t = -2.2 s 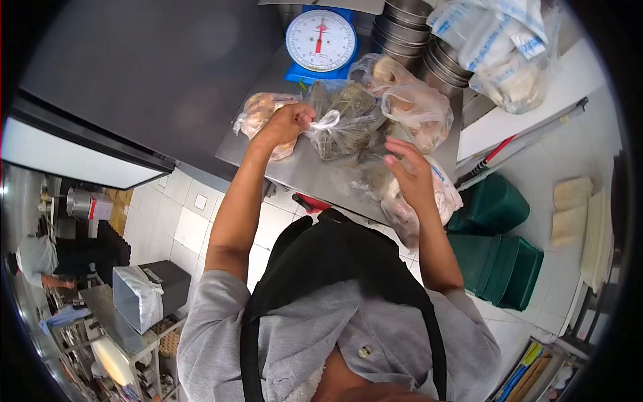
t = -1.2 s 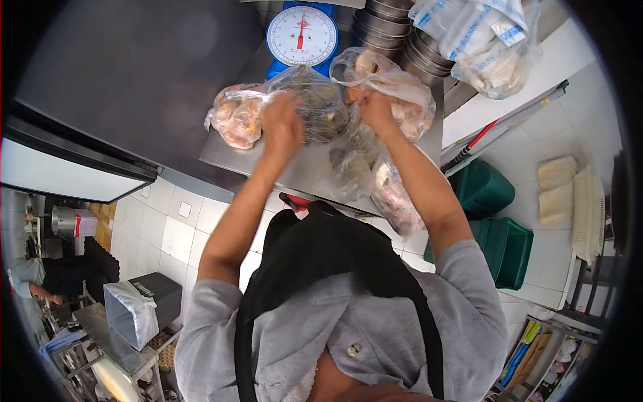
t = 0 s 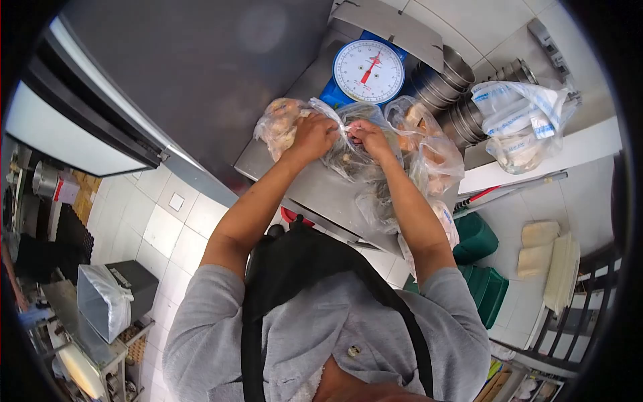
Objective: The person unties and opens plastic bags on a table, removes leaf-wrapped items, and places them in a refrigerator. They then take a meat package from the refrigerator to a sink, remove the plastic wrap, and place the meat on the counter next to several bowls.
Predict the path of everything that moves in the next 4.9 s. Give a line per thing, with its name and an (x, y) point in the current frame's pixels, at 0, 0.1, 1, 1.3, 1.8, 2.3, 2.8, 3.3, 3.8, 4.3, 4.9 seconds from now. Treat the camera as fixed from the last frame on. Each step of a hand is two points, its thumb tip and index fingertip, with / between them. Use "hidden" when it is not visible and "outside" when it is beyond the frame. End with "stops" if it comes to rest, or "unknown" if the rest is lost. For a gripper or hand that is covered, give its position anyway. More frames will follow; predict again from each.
large knotted plastic bag of leaf-wrapped bundles: (360, 146) (360, 144) (372, 144) (372, 143) (373, 148) (373, 150) (366, 147) (365, 144) (372, 142) (364, 146) (372, 136)
small clear plastic bag: (378, 206) (378, 206) (378, 206) (378, 206) (378, 206) (378, 206) (378, 206) (378, 206) (378, 206) (378, 206) (396, 200)
left hand: (335, 134)/(334, 128) (343, 133)/(342, 127) (342, 132)/(342, 124) (344, 139)/(342, 134) (336, 136)/(336, 132) (334, 130)/(333, 130) (330, 132)/(330, 133) (331, 132)/(332, 127) (346, 156)/(350, 144) (336, 184)/(350, 160) (386, 221)/(408, 193)
right hand: (351, 129)/(348, 129) (356, 124)/(352, 125) (351, 135)/(351, 129) (349, 144)/(349, 142) (359, 138)/(357, 133) (343, 138)/(345, 132) (355, 138)/(350, 134) (384, 155)/(382, 151) (384, 154)/(397, 135) (367, 166)/(383, 137) (418, 198)/(428, 188)

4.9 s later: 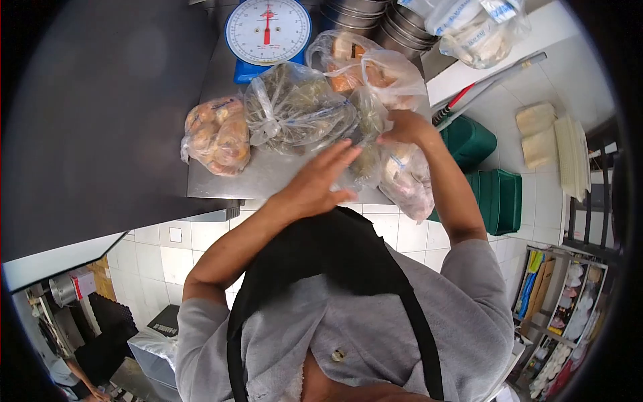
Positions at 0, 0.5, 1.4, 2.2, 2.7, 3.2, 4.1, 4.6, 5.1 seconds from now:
small clear plastic bag: (362, 146) (346, 139) (359, 137) (340, 155) (361, 163) (341, 166) (346, 178) (342, 185) (368, 204)
green leaf-wrapped bundle tied with string: hidden (360, 147) hidden hidden (350, 142) (295, 155) (282, 171) stops
green leaf-wrapped bundle tied with string: hidden hidden hidden hidden hidden hidden hidden (342, 171) (352, 156)
left hand: (345, 190)/(357, 150) (313, 122)/(320, 114) (334, 149)/(338, 138) (354, 150)/(349, 124) (337, 163)/(347, 132) (267, 162)/(260, 136) (349, 179)/(341, 163) (340, 189)/(339, 166) (330, 177)/(317, 129)
right hand: (381, 139)/(390, 121) (358, 123)/(360, 120) (385, 103)/(377, 107) (346, 130)/(347, 133) (373, 114)/(370, 121) (335, 120)/(334, 128) (360, 151)/(353, 148) (355, 147)/(347, 144) (395, 148)/(385, 147)

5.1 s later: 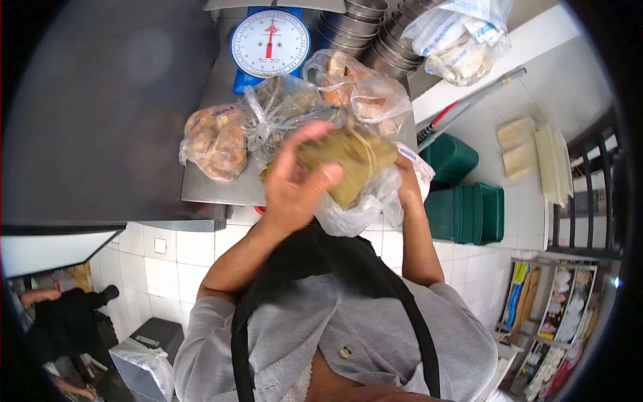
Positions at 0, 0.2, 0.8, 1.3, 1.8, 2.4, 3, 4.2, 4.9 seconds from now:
large knotted plastic bag of leaf-wrapped bundles: (284, 111) (284, 111) (284, 111) (284, 111) (284, 111) (284, 112) (276, 115) (285, 126) (295, 126)
small clear plastic bag: (362, 204) (408, 170) (293, 266) (136, 398) hidden hidden hidden hidden hidden
green leaf-wrapped bundle tied with string: (266, 175) (266, 175) (266, 175) (266, 175) (266, 175) (266, 175) (266, 175) (296, 191) (304, 124)
green leaf-wrapped bundle tied with string: (347, 161) (341, 134) (352, 143) stops
left hand: (335, 167)/(325, 126) (348, 142)/(330, 113) (275, 273)/(266, 258) (133, 391)/(136, 397) (215, 294)/(214, 287) (263, 141)/(253, 128) (241, 153)/(248, 145) (289, 210)/(293, 177) (293, 134)/(292, 100)
right hand: (385, 155)/(376, 154) (460, 147)/(452, 141) (296, 234)/(278, 219) (211, 314)/(208, 299) (227, 320)/(223, 304) (288, 136)/(282, 121) (287, 143)/(283, 135) (346, 171)/(339, 157) (349, 164)/(338, 149)

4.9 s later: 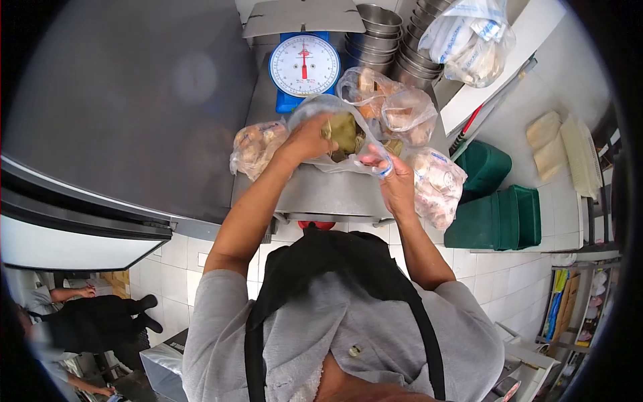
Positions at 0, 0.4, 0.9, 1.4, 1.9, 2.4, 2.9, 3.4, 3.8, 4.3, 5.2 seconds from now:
large knotted plastic bag of leaf-wrapped bundles: (334, 133) (338, 123) (342, 132) (345, 116) (362, 120) (379, 123) (368, 130) (354, 150) (370, 181) (358, 196) (355, 166)
green leaf-wrapped bundle tied with string: (393, 149) (393, 149) (396, 155) (349, 134) (360, 124) (360, 124) (360, 124) hidden hidden hidden hidden
left hand: (332, 143)/(329, 113) (391, 146)/(400, 126) (393, 161)/(401, 138) (352, 144)/(351, 120) (307, 136)/(291, 136) (355, 151)/(336, 97) (343, 161)/(330, 121) (345, 173)/(340, 180) (327, 137)/(339, 143) (333, 160)/(335, 159) (333, 173)/(337, 179)
right hand: (381, 160)/(372, 150) (369, 196)/(361, 190) (371, 199)/(364, 201) (368, 159)/(363, 158) (422, 100)/(417, 103) (409, 170)/(406, 109) (393, 95)/(382, 108) (375, 87)/(375, 99) (351, 116)/(359, 132) (356, 149)/(317, 144) (317, 126)/(304, 115)

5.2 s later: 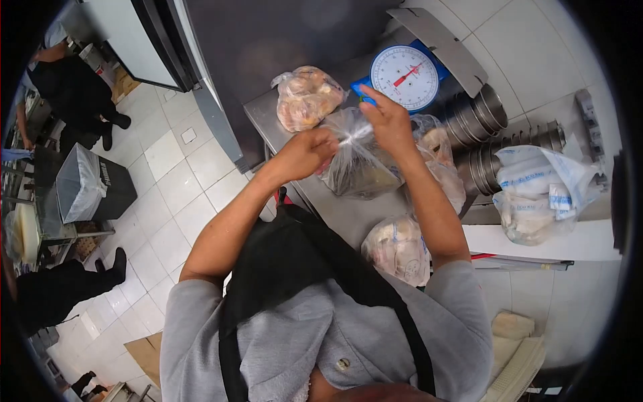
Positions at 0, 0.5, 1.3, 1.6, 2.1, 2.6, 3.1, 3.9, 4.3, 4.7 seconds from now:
large knotted plastic bag of leaf-wrapped bundles: (357, 156) (352, 143) (341, 163) (340, 172) (327, 160) (363, 148) (364, 153) (356, 168) (353, 162) (347, 157)
left hand: (335, 148)/(334, 155) (322, 137)/(326, 144) (325, 114)/(323, 131) (314, 136)/(311, 140) (348, 194)/(337, 189) (333, 159)/(330, 161) (345, 163)/(352, 157) (349, 149)/(345, 148) (346, 156)/(346, 157) (332, 155)/(335, 149)
right hand: (364, 105)/(364, 89) (378, 155)/(380, 152) (372, 116)/(375, 126) (387, 149)/(386, 143) (370, 167)/(354, 169) (352, 180)/(347, 176) (360, 151)/(351, 157) (357, 153)/(356, 149) (359, 156)/(360, 154) (357, 161)/(361, 160)

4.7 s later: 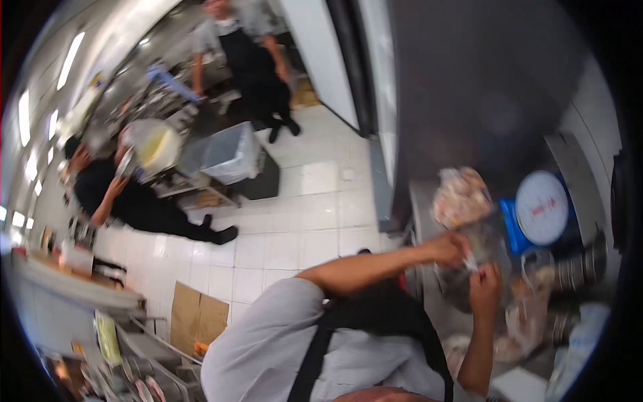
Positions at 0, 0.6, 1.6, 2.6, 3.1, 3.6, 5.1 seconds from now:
large knotted plastic bag of leaf-wrapped bundles: (470, 266) (476, 262) (290, 237) (255, 230) (290, 169) (320, 171) (407, 132)
left hand: (461, 259)/(465, 256) (464, 273)/(484, 259) (291, 241)/(294, 239) (249, 242)/(245, 244) (279, 182)/(279, 180) (294, 150)/(298, 158) (381, 153)/(384, 150)
right hand: (476, 273)/(478, 273) (495, 277)/(506, 270) (223, 194)/(237, 139) (331, 176)/(333, 179) (313, 192)/(301, 195) (336, 174)/(327, 171) (372, 159)/(374, 160)

